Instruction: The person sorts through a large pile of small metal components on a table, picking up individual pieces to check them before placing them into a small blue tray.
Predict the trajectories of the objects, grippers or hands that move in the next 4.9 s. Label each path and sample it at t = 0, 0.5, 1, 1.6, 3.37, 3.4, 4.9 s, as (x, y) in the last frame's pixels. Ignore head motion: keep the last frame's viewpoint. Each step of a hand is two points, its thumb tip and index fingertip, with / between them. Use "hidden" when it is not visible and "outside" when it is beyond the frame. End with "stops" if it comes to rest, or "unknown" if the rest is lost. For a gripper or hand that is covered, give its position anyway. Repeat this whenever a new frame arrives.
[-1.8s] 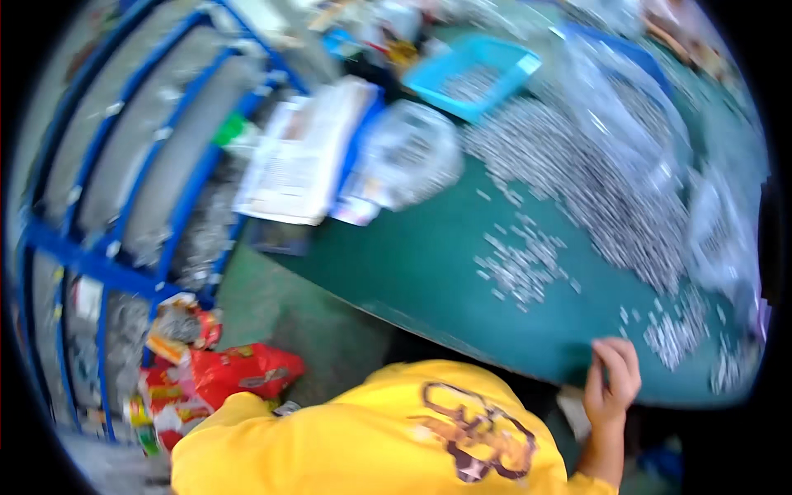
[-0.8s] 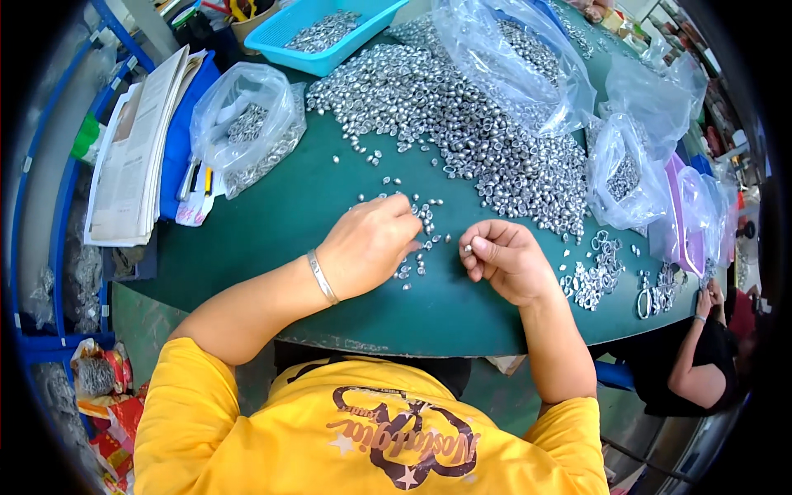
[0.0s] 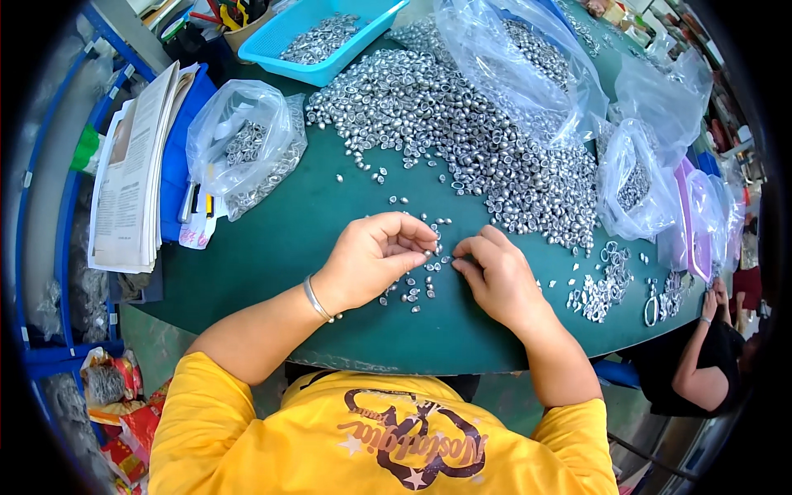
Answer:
handful of small silver metal pieces: (427, 251) (413, 238) (403, 244) hidden (376, 231) (374, 235) hidden
handful of small silver metal pieces: (453, 260) (465, 254) (479, 247) (478, 275) (481, 277) (479, 287) (484, 220)
left hand: (423, 259)/(431, 237) (412, 240)/(421, 228) (424, 253)/(426, 248) (404, 268)/(405, 260) (404, 252)/(403, 241) (406, 258)/(404, 247) (416, 285)/(416, 278)
right hand: (463, 263)/(464, 252) (478, 244)/(474, 244) (475, 243)/(468, 247) (450, 273)/(442, 271) (460, 283)/(456, 280) (448, 290)/(446, 286) (451, 218)/(446, 214)

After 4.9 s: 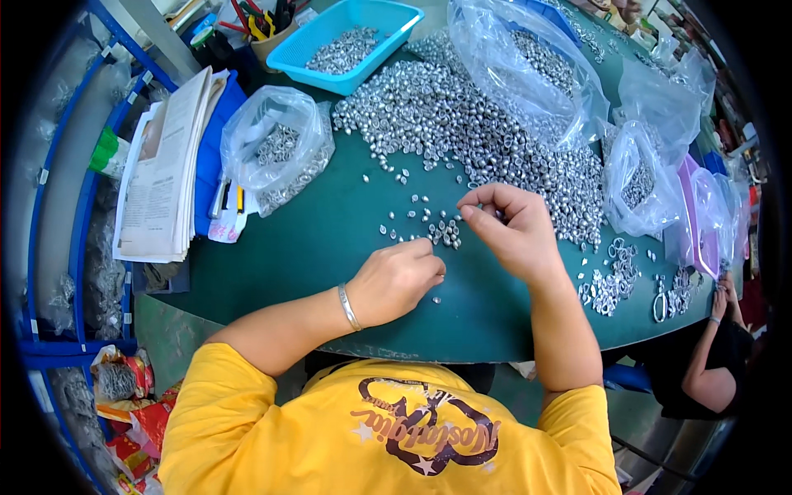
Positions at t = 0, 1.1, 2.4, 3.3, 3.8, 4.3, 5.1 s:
handful of small silver metal pieces: hidden (386, 228) (357, 197) (357, 200) (375, 196) (391, 193) (378, 202)
handful of small silver metal pieces: (500, 215) hidden hidden (475, 196) (487, 196) (493, 197) (503, 200)
left hand: (438, 277)/(438, 271) (393, 234)/(393, 227) (327, 156)/(374, 165) (382, 200)/(380, 196) (407, 210)/(406, 204) (416, 196)/(416, 192) (398, 187)/(400, 184)
right hand: (470, 213)/(465, 210) (427, 242)/(427, 238) (429, 206)/(427, 206) (458, 175)/(453, 182) (470, 173)/(462, 180) (439, 208)/(439, 202) (483, 185)/(477, 190)

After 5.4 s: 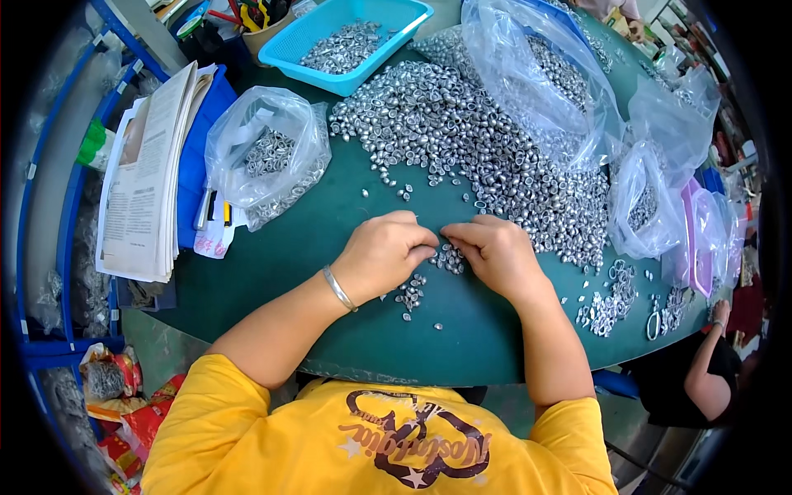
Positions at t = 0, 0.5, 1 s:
left hand: (427, 249)/(431, 242) (396, 211)/(404, 213) (437, 244)/(442, 238)
right hand: (459, 238)/(453, 231) (488, 225)/(483, 227) (498, 222)/(484, 217)

